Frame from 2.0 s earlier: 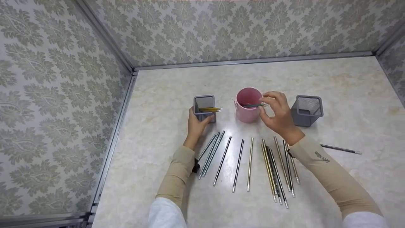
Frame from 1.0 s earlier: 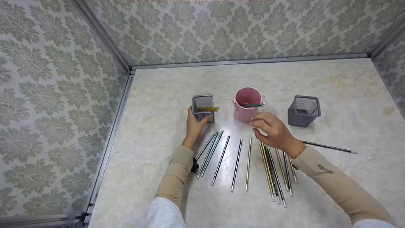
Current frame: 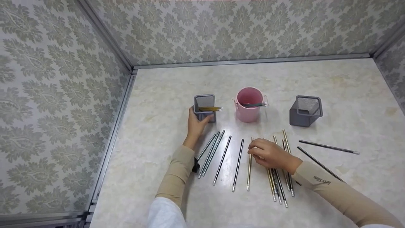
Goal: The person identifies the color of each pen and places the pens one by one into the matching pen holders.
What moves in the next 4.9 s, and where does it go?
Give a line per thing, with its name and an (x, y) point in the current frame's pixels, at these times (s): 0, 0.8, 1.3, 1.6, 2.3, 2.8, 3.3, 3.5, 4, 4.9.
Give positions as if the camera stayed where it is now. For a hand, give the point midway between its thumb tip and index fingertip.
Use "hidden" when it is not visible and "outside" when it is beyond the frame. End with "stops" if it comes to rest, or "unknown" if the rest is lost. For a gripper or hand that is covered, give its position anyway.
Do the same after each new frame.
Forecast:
gold pencil: (250, 165) (250, 164) (250, 165) (249, 165) (246, 163) (244, 159) (243, 151) (243, 146) (242, 136) (240, 112)
right hand: (247, 152) (244, 168) (245, 167) (245, 165) (241, 163) (239, 158) (238, 149) (239, 144) (238, 134) (235, 111)

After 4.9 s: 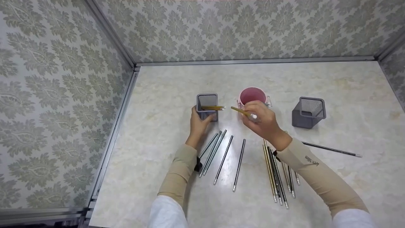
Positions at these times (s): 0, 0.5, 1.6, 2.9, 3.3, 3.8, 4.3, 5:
gold pencil: (243, 112) (233, 103) (216, 106) stops
right hand: (239, 111) (229, 102) (216, 104) (215, 105) (218, 106) (223, 109) (231, 117) (242, 128)

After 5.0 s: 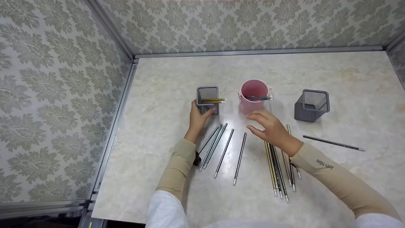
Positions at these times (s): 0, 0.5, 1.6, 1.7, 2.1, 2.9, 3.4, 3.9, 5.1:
gold pencil: (270, 167) (270, 167) (272, 168) (272, 168) (269, 168) (261, 170) (259, 170) (259, 170) (252, 159)
right hand: (243, 121) (251, 131) (261, 156) (261, 156) (259, 156) (259, 163) (257, 163) (256, 162) (251, 154)

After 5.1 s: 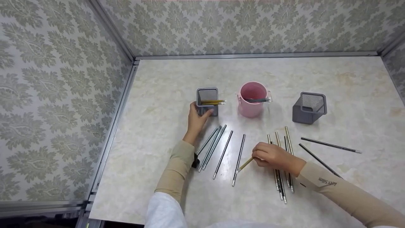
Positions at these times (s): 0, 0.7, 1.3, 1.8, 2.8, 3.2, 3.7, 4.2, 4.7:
gold pencil: (251, 160) (256, 147) (256, 137) (257, 128) (253, 113) (252, 106) (243, 100) (233, 98) (227, 94)
right hand: (250, 155) (252, 146) (250, 134) (250, 127) (244, 112) (242, 106) (234, 100) (225, 99) (220, 95)

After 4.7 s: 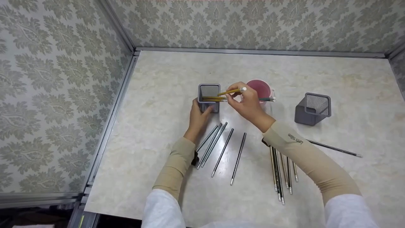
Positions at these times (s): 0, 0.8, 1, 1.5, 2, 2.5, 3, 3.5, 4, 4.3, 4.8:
gold pencil: (230, 92) (217, 89) (215, 88) (212, 90) (213, 92) (212, 96) (212, 97) stops
right hand: (223, 93) (212, 90) (209, 90) (207, 92) (207, 95) (207, 94) (209, 92) (216, 88) (221, 91) (223, 92) (229, 94)

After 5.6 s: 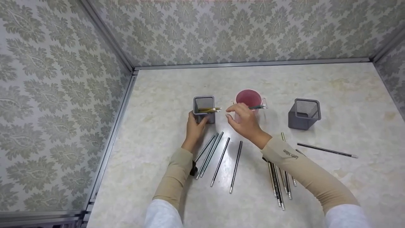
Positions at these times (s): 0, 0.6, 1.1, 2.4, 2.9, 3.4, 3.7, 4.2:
right hand: (223, 112) (221, 126) (215, 134) (213, 148) (213, 151) (213, 150) (212, 150) (219, 142)

